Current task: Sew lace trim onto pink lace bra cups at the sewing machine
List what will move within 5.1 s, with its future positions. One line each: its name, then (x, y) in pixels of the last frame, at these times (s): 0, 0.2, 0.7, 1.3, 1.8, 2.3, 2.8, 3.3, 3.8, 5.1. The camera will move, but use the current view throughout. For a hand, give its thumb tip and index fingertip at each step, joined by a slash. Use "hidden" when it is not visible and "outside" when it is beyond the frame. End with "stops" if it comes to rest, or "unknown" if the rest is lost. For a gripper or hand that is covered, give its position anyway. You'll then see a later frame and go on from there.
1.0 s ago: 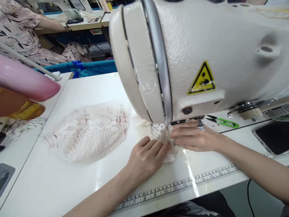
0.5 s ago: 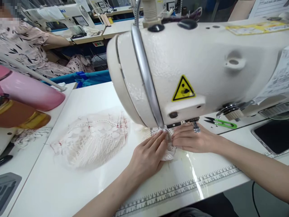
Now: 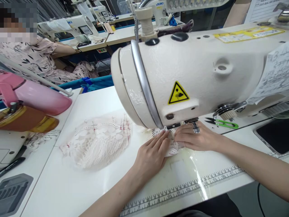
pale pink lace bra cup: (171, 142) (171, 141) (167, 140) (166, 138) (169, 138) (171, 137) (170, 137) (167, 138) (166, 136) (168, 137)
left hand: (165, 149)/(171, 139) (165, 147)/(172, 137) (167, 149)/(169, 144) (160, 145)/(165, 138) (166, 144)/(170, 132) (167, 143)/(171, 131) (165, 143)/(170, 137) (161, 142)/(167, 140) (158, 143)/(167, 132) (166, 142)/(169, 131)
right hand: (179, 139)/(176, 139) (180, 138)/(175, 137) (178, 137)/(173, 143) (176, 137)/(169, 141) (179, 133)/(175, 135) (180, 131)/(173, 135) (179, 129)/(173, 132) (173, 134)/(169, 135) (174, 138)/(169, 141) (180, 130)/(173, 134)

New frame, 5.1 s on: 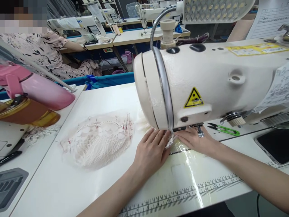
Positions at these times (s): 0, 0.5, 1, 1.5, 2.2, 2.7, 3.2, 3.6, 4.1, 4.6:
pale pink lace bra cup: (171, 140) (170, 140) (168, 140) (168, 138) (167, 133) (165, 133) (167, 133) (166, 131) (158, 128) (148, 112)
left hand: (169, 144)/(172, 133) (166, 147)/(173, 136) (162, 144)/(170, 135) (163, 143)/(167, 133) (165, 142)/(170, 132) (166, 140)/(170, 131) (168, 143)/(170, 133) (168, 140)/(168, 132) (168, 140)/(168, 131) (155, 136)/(156, 123)
right hand: (184, 133)/(176, 136) (180, 134)/(175, 136) (177, 139)/(170, 140) (179, 138)/(171, 139) (182, 132)/(172, 134) (181, 132)/(171, 132) (176, 139)/(172, 133) (174, 140)/(172, 131) (182, 134)/(173, 130) (182, 134)/(178, 131)

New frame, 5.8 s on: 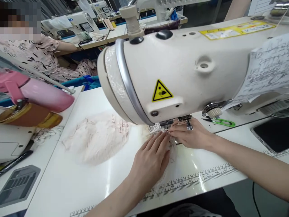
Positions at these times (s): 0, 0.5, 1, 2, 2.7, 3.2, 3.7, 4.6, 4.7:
pale pink lace bra cup: (168, 156) (167, 148) (166, 148) (158, 138) (164, 141) (163, 142) (164, 141) (162, 140) (161, 140)
left hand: (168, 151)/(170, 137) (167, 140)/(168, 127) (167, 140)/(168, 127) (142, 157)/(150, 151) (156, 139)/(166, 136) (155, 142)/(166, 130) (158, 143)/(167, 128) (154, 141)/(164, 130) (152, 141)/(164, 129)
right hand: (178, 131)/(173, 136) (174, 127)/(169, 129) (175, 129)/(168, 130) (176, 135)/(169, 135) (178, 131)/(173, 136) (174, 133)/(171, 138) (174, 130)/(172, 134) (173, 131)/(166, 134) (172, 132)/(164, 134)

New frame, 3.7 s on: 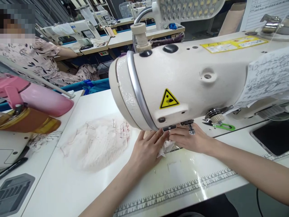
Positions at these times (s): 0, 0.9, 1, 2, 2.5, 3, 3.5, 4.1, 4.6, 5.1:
pale pink lace bra cup: (166, 145) (164, 144) (163, 144) (164, 143) (166, 141) (167, 141) (165, 142) (161, 137) (159, 135) (162, 142)
left hand: (160, 148)/(168, 132) (155, 145)/(166, 134) (154, 145)/(165, 133) (162, 145)/(166, 131) (161, 145)/(166, 131) (160, 143)/(169, 134) (154, 143)/(165, 134) (160, 148)/(162, 149) (162, 150)/(165, 149) (160, 151)/(166, 133)
right hand: (176, 134)/(174, 138) (175, 135)/(168, 138) (174, 136)/(166, 138) (176, 133)/(170, 135) (176, 132)/(172, 133) (179, 130)/(171, 131) (175, 135)/(167, 136) (168, 149)/(167, 149) (170, 150)/(168, 153) (169, 149)/(167, 153)

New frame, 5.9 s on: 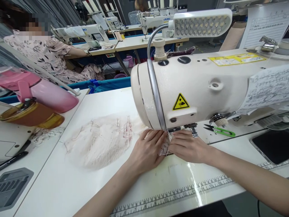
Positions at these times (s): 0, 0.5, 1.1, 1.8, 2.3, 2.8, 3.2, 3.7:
pale pink lace bra cup: (165, 143) (166, 144) (161, 134) (162, 134) (160, 132) (156, 131) stops
left hand: (164, 150)/(168, 133) (165, 150)/(169, 133) (166, 147)/(170, 143) (162, 141)/(166, 139) (163, 141)/(168, 134) (168, 143)/(169, 133) stops
right hand: (175, 144)/(172, 150) (175, 141)/(175, 141) (175, 140)/(173, 143) (176, 137)/(173, 140) (177, 135)/(169, 137) (176, 132)/(170, 127) (176, 135)/(171, 131) (175, 138)/(170, 133)

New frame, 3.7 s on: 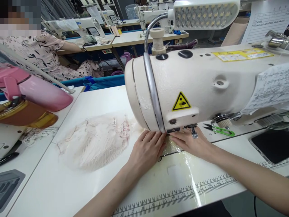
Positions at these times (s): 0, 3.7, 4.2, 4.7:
pale pink lace bra cup: (95, 143) outside (171, 171) (172, 173)
left hand: (166, 142)/(168, 133) outside (151, 145)/(152, 141) (168, 143)/(166, 144)
right hand: (174, 138)/(169, 133) (177, 132)/(175, 131) (182, 127)/(179, 131) (176, 137)/(178, 140)

